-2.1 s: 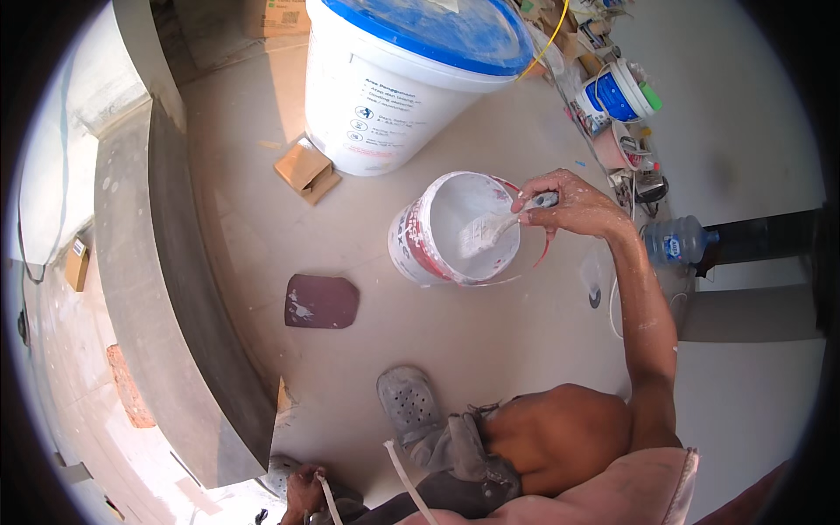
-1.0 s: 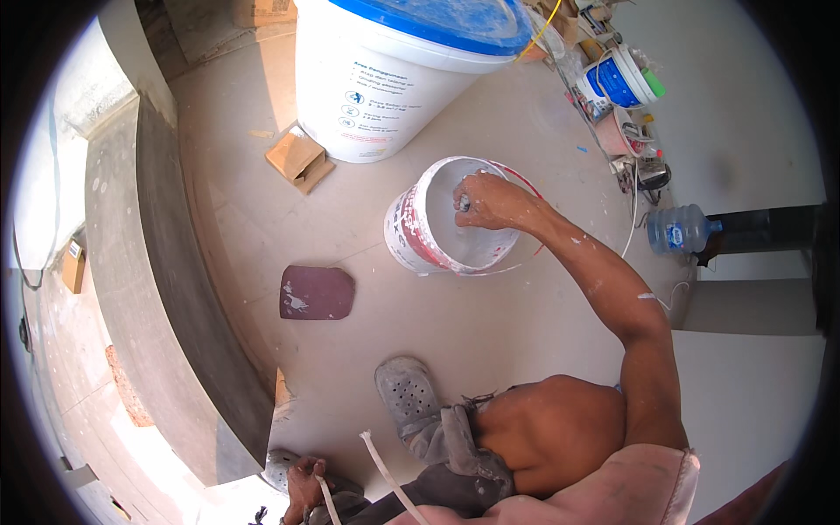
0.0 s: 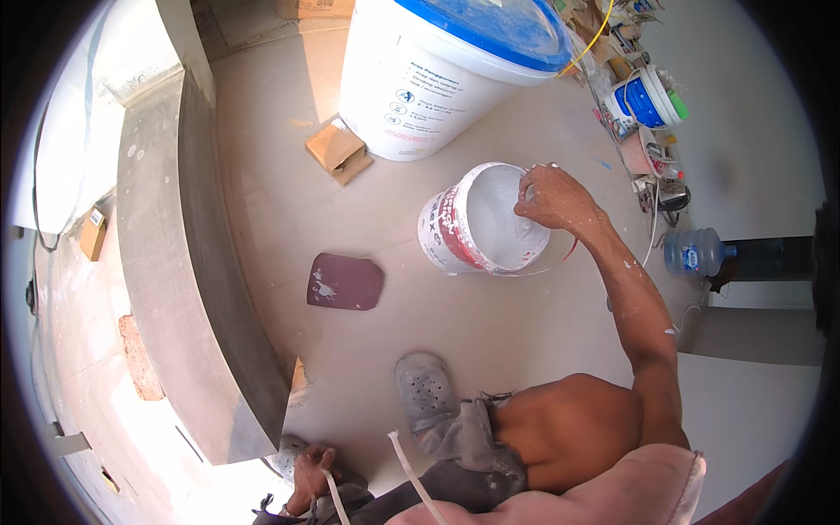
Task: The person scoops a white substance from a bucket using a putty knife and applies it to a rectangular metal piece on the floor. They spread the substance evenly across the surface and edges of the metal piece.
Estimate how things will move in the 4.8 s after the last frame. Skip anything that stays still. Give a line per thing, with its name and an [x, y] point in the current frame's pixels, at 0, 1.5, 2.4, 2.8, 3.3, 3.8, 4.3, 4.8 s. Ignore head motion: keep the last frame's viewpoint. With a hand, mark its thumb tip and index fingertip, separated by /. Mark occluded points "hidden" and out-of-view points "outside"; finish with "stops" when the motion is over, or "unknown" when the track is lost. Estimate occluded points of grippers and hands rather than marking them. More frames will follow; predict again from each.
flat paintbrush coated in white paint: [525, 209] [178, 77] [282, 17] [337, 75] [323, 102] [329, 98] [341, 107] [340, 113]
left hand: [333, 450]/[332, 455] [119, 173]/[133, 179] [116, 261]/[111, 234] [197, 281]/[179, 240] [198, 287]/[176, 241] [209, 141]/[204, 106] [110, 140]/[111, 131] [141, 172]/[133, 145]
right hand: [526, 210]/[530, 202] [176, 35]/[189, 49] outside [372, 50]/[367, 62] [351, 73]/[355, 70] [352, 83]/[367, 77] [365, 86]/[376, 83] [366, 87]/[375, 80]

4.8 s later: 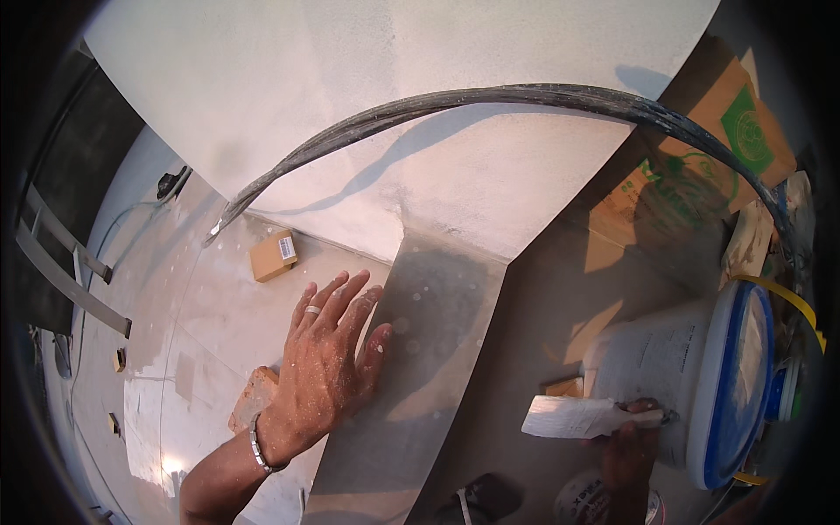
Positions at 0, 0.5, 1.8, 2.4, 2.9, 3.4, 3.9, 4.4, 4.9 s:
flat paintbrush coated in white paint: [593, 419] [603, 395] [450, 218] [433, 219] [432, 228] [414, 218] [434, 224] [484, 233] [536, 242]
left hand: [383, 340]/[384, 291] [425, 454]/[425, 403] outside outside stops
right hand: [628, 423]/[633, 405] [621, 404]/[644, 391] [445, 227]/[448, 206] [444, 220]/[445, 194] [433, 228]/[436, 205] [413, 226]/[417, 199] [436, 229]/[439, 205] [489, 244]/[496, 225] [527, 258]/[532, 238]

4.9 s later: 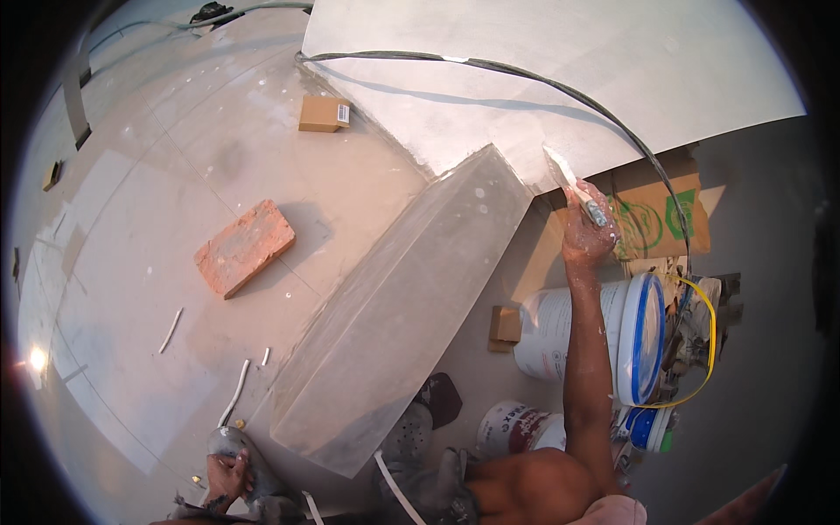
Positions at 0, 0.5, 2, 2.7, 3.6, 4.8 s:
flat paintbrush coated in white paint: [574, 186] [561, 200] [536, 177] [529, 156] [548, 172] [575, 203]
right hand: [565, 192]/[572, 184] [559, 208]/[564, 199] [534, 181]/[541, 169] [523, 155]/[529, 146] [552, 172]/[558, 164] [575, 210]/[583, 199]

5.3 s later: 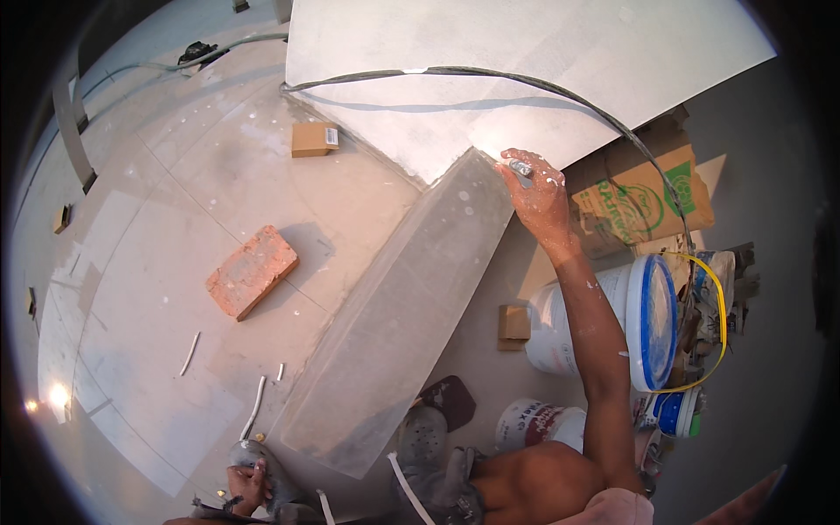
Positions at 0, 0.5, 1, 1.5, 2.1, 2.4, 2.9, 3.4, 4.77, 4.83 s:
flat paintbrush coated in white paint: [513, 167] [488, 164] [448, 265] [519, 178] [411, 341] [511, 251] [356, 442] [364, 415] [327, 450] [344, 429]
left hand: [261, 458]/[264, 489] [262, 461]/[266, 489] [264, 459]/[267, 490] [265, 459]/[270, 488] [264, 459]/[270, 489] [228, 464]/[233, 466] [244, 299]/[258, 304] [250, 468]/[261, 467] [231, 520]/[212, 494] [233, 519]/[214, 494]
right hand: [502, 166]/[509, 156] [487, 173]/[492, 162] [451, 283]/[452, 265] [520, 172]/[525, 165] [416, 340]/[418, 325] [499, 268]/[503, 245] [358, 466]/[355, 445] [372, 415]/[372, 402] [323, 473]/[322, 458] [345, 438]/[348, 423]

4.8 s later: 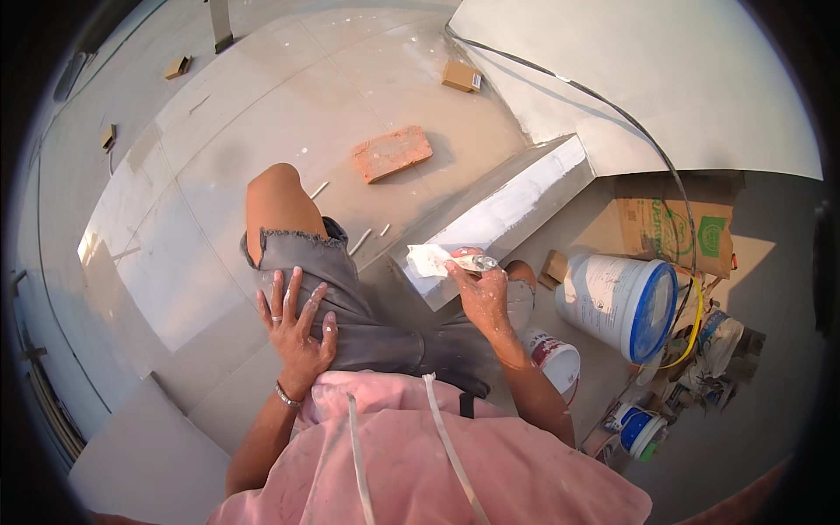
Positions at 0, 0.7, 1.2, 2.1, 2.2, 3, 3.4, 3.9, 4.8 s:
flat paintbrush coated in white paint: [450, 262] [480, 269] [534, 263] [458, 243] [452, 247] [504, 226] [489, 226] [439, 276] [470, 229]
left hand: [326, 316]/[324, 289] [328, 305]/[325, 282] [326, 302]/[324, 279] [309, 184]/[294, 158] [308, 185]/[295, 159] [301, 188]/[291, 163] [298, 191]/[289, 165] [293, 192]/[285, 166] [292, 188]/[284, 163]
right hand: [450, 268]/[453, 260] [484, 280]/[482, 264] [555, 277]/[548, 259] [466, 240]/[469, 234] [453, 244]/[456, 237] [499, 225]/[504, 220] [492, 224]/[497, 217] [444, 275]/[448, 264] [468, 237]/[474, 227]

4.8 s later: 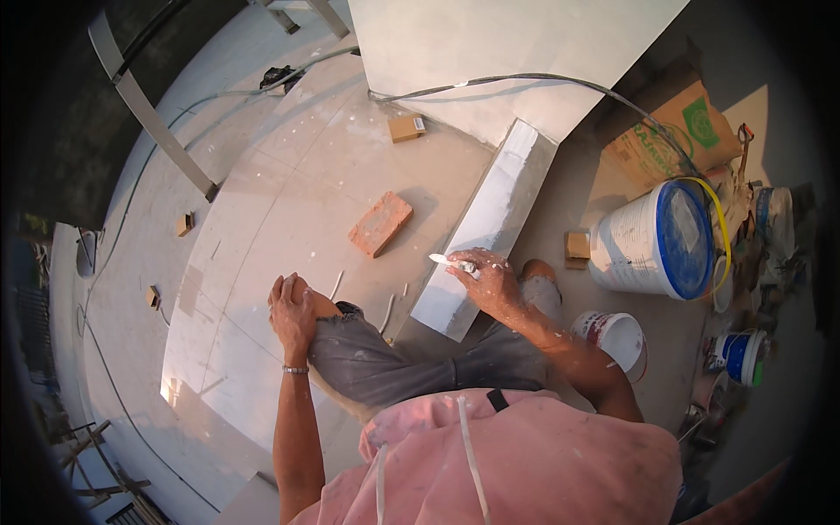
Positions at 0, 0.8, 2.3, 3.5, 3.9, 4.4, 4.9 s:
flat paintbrush coated in white paint: [453, 264] [487, 222] [488, 196] [542, 152] [533, 166] [492, 288] [544, 170]
right hand: [454, 271]/[456, 260] [485, 221]/[488, 213] [494, 203]/[487, 190] [548, 159]/[541, 143] [537, 175]/[534, 165] [495, 291]/[494, 282] [546, 172]/[547, 166]

